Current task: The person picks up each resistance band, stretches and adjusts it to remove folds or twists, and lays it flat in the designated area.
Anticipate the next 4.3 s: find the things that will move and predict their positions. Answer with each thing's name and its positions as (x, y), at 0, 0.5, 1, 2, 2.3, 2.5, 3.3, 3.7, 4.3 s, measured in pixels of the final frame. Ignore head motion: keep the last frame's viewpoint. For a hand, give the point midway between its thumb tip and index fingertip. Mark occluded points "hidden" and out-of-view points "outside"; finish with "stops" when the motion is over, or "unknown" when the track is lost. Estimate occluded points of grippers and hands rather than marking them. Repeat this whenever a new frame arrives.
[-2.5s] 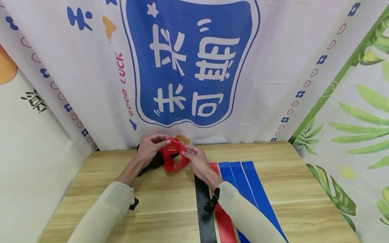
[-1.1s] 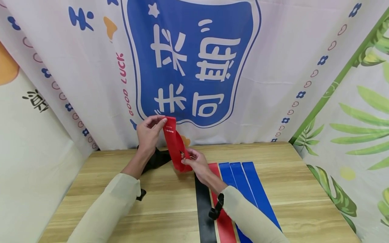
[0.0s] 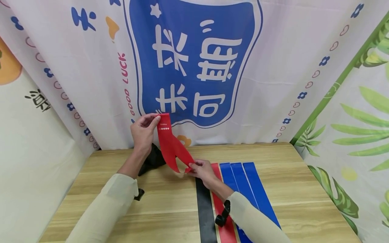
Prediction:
red resistance band: (171, 146) (169, 151) (169, 154) (174, 153) (175, 150) (174, 151) (173, 154) stops
left hand: (152, 115) (149, 117) (150, 123) (150, 129) stops
right hand: (183, 163) (183, 168) (184, 168) (188, 162) (190, 160) (191, 160) (189, 164) (187, 169) (191, 167)

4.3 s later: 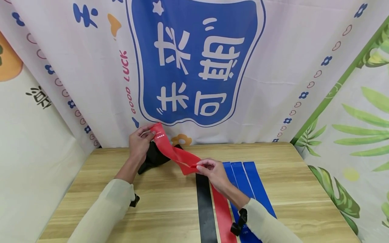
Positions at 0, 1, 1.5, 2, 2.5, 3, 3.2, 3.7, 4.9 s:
red resistance band: (174, 154) (178, 154) (179, 154) (180, 158) (182, 168) (183, 178) (184, 184) (186, 193) (188, 201)
left hand: (149, 129) (147, 129) (148, 129) (155, 130) (163, 135) (169, 144) (173, 148) (178, 156) (181, 165)
right hand: (191, 166) (199, 158) (197, 167) (193, 183) (189, 198) (186, 211) (185, 216) (183, 226) (183, 233)

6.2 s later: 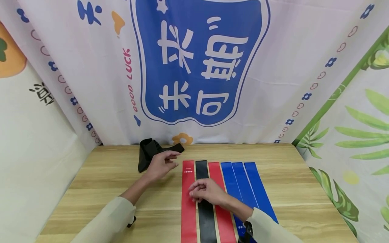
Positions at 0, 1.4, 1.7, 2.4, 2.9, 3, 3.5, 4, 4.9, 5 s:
black resistance band: (160, 149) (160, 149) (161, 154) (163, 154) (164, 154) (164, 155) (165, 154) (168, 158) (171, 157) (172, 158)
left hand: (174, 159) (144, 144) (145, 143) (149, 144) (151, 146) (151, 147) (151, 150) (152, 152) (148, 151) (147, 151)
right hand: (184, 191) (180, 153) (181, 150) (177, 149) (175, 150) (175, 150) (174, 148) (178, 145) (186, 143) (187, 143)

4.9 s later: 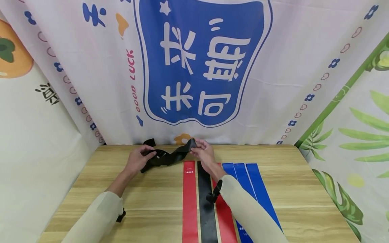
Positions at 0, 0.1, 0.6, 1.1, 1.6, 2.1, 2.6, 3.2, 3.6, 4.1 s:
black resistance band: (173, 157) (173, 158) (175, 159) (180, 159) (181, 156) (183, 156) (185, 156) (187, 157) stops
left hand: (150, 151) (149, 151) (148, 148) (144, 144) (144, 145) (149, 150) (148, 152) (154, 156) (157, 159) (160, 160)
right hand: (188, 143) (189, 143) (196, 145) (198, 151) (201, 150) (205, 149) (206, 147) stops

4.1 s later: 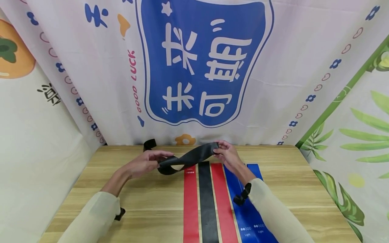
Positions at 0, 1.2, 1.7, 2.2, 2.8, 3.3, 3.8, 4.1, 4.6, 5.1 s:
left hand: (161, 160) (159, 152) (161, 155) (158, 153) (152, 151) (151, 152) (151, 151) (150, 148) (150, 146) (152, 145)
right hand: (208, 145) (210, 144) (211, 144) (212, 144) (211, 145) (210, 145) (211, 145) (213, 145) (213, 147) (214, 154)

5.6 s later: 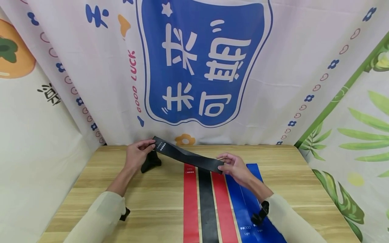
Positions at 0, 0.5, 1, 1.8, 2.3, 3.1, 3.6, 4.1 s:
black resistance band: (187, 157) (185, 165) (183, 174) (179, 184) (175, 186) (173, 196) (174, 199) (175, 200)
left hand: (150, 143) (152, 142) (159, 143) (166, 147) (167, 150) (170, 160) (170, 164) (171, 165)
right hand: (212, 162) (205, 179) (199, 194) (181, 212) (172, 215) (167, 224) (167, 228) (168, 230)

